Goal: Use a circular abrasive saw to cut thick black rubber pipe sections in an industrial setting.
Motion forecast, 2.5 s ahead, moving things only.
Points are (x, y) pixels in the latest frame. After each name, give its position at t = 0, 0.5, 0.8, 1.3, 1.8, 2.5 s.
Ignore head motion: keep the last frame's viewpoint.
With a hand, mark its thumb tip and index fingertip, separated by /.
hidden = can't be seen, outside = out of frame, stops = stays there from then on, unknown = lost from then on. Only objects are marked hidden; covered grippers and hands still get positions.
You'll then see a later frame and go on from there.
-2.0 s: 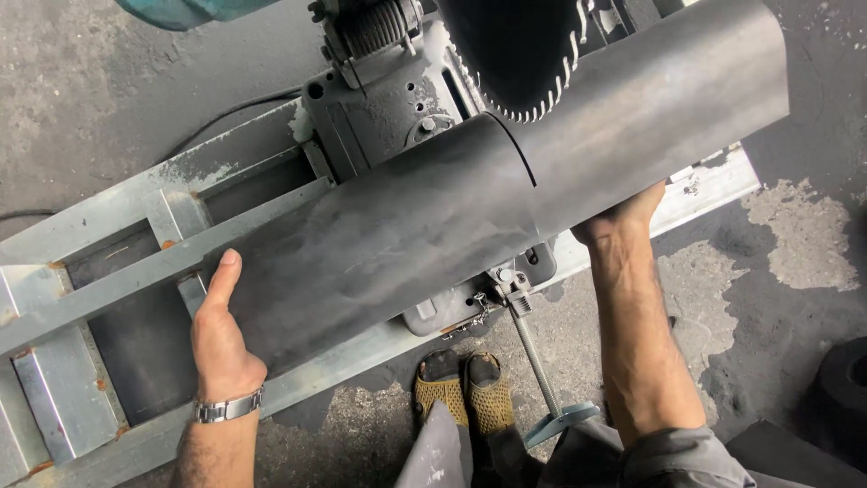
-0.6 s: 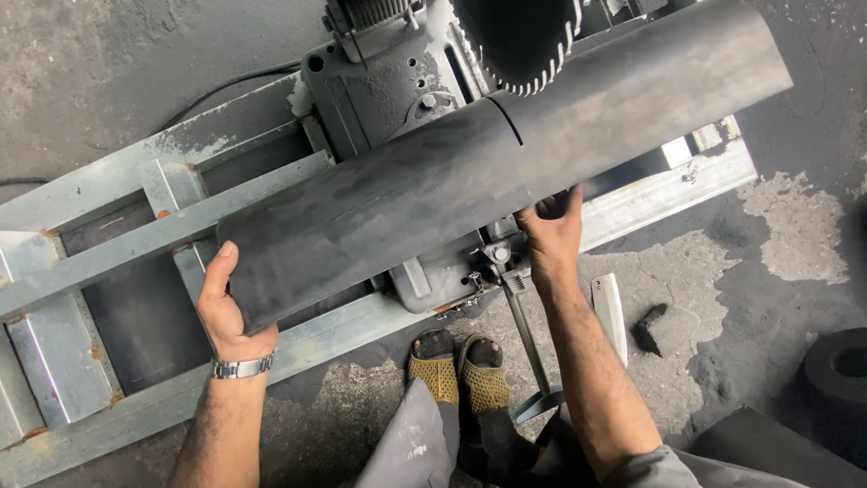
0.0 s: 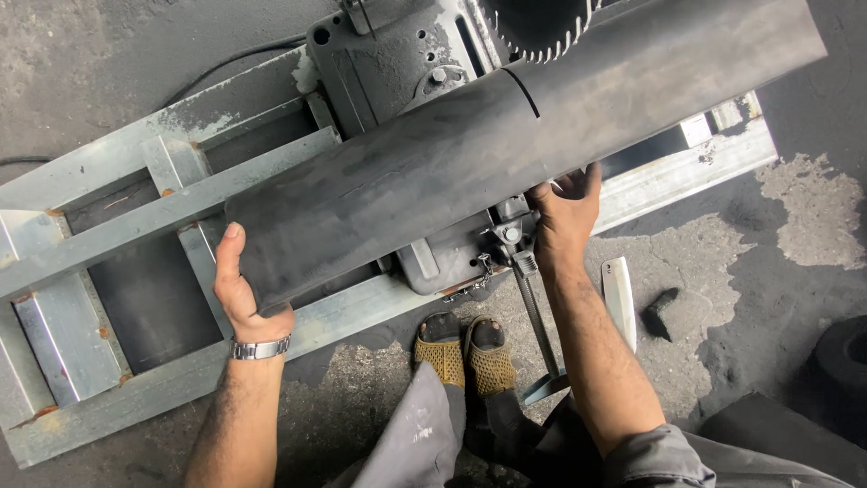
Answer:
left hand: (231, 230)/(249, 214) (239, 232)/(255, 215) (227, 228)/(246, 210) (232, 243)/(251, 223) (210, 258)/(235, 234) (201, 270)/(224, 232)
right hand: (539, 185)/(592, 159) (544, 190)/(593, 161) (525, 194)/(590, 163) (519, 192)/(598, 163) (629, 318)/(594, 317) (584, 339)/(543, 327)

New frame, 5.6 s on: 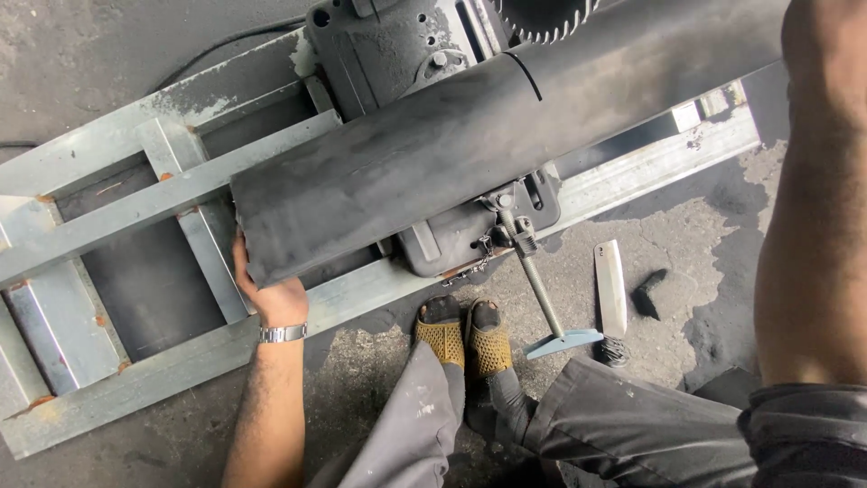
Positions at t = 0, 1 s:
left hand: (233, 245)/(252, 218) (242, 258)/(268, 226)

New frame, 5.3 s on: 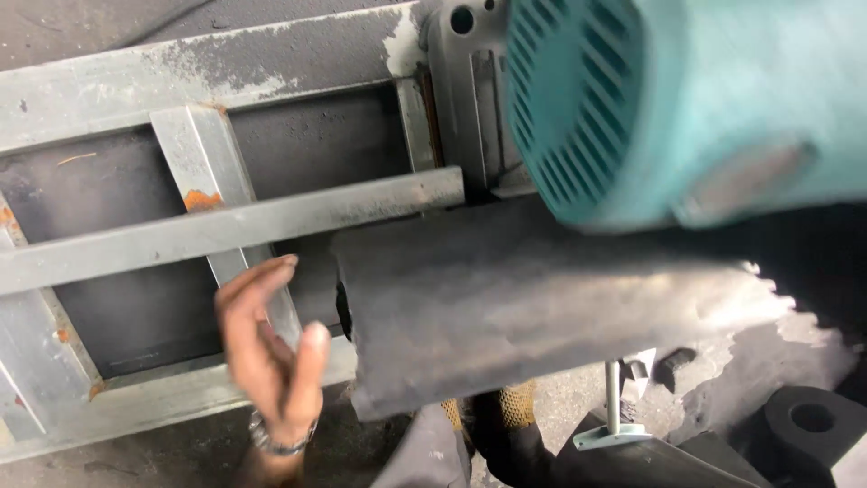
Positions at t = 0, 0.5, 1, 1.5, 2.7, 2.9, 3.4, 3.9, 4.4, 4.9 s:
thick black rubber pipe: (732, 268) (704, 278) (769, 309) (671, 214) (707, 285) (714, 282) (706, 283) (707, 281) (694, 272) (706, 269)
vise screw with blue T-handle: (612, 435) (612, 435) (596, 392) (604, 389) (604, 389) (619, 418) (586, 369) (618, 404) (594, 370) (579, 354)
left hand: (316, 325)/(280, 274) (572, 296)/(626, 210) (575, 299)/(643, 225) (585, 292)/(650, 215) (566, 272)/(636, 203) (568, 274)/(637, 204) (567, 269)/(635, 202) (568, 270)/(634, 201) (572, 259)/(641, 192) (572, 261)/(646, 191)

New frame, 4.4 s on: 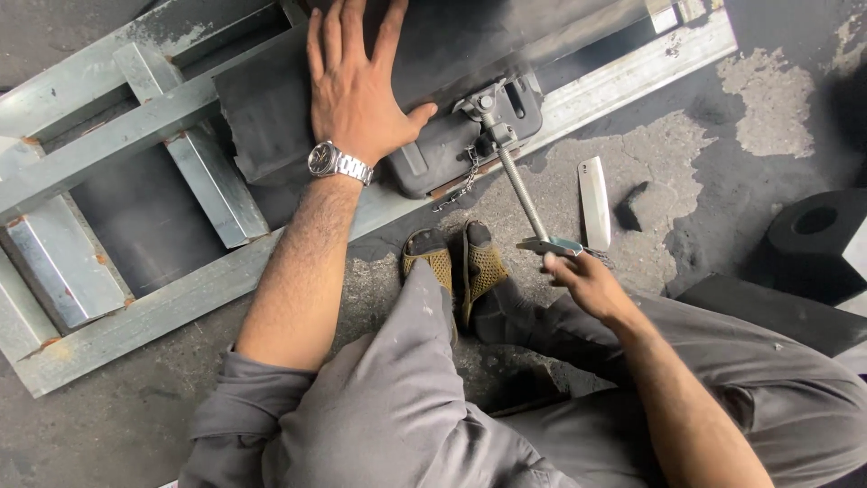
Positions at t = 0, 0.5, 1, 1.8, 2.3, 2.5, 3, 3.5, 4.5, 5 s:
thick black rubber pipe: (463, 35) (465, 26) (465, 27) (468, 27) (467, 32) (476, 26) (491, 20) (499, 60) (503, 118) (525, 68)
vise screw with blue T-handle: (553, 248) (546, 246) (538, 250) (541, 246) (533, 253) (544, 251) (587, 256) (587, 256) hidden hidden
left hand: (427, 102)/outside (425, 101)/outside (424, 104)/outside (423, 100)/outside (420, 99)/outside (428, 95)/outside (442, 92)/outside (645, 84)/(689, 22) unknown
right hand: (549, 257)/(545, 248) (560, 236)/(541, 254) (556, 224)/(531, 260) (563, 236)/(564, 238) (517, 251)/(550, 226) (521, 244)/(551, 224) (564, 278)/(565, 271) (709, 14)/(711, 12) outside/(743, 23) outside

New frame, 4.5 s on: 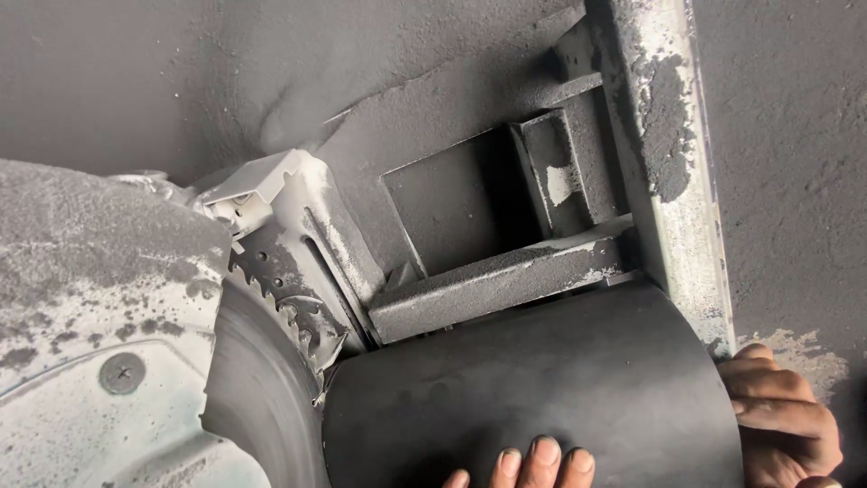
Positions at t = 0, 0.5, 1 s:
thick black rubber pipe: (406, 423) (426, 415) (418, 434)
right hand: (813, 473)/(747, 409) (793, 440)/(745, 384) unknown

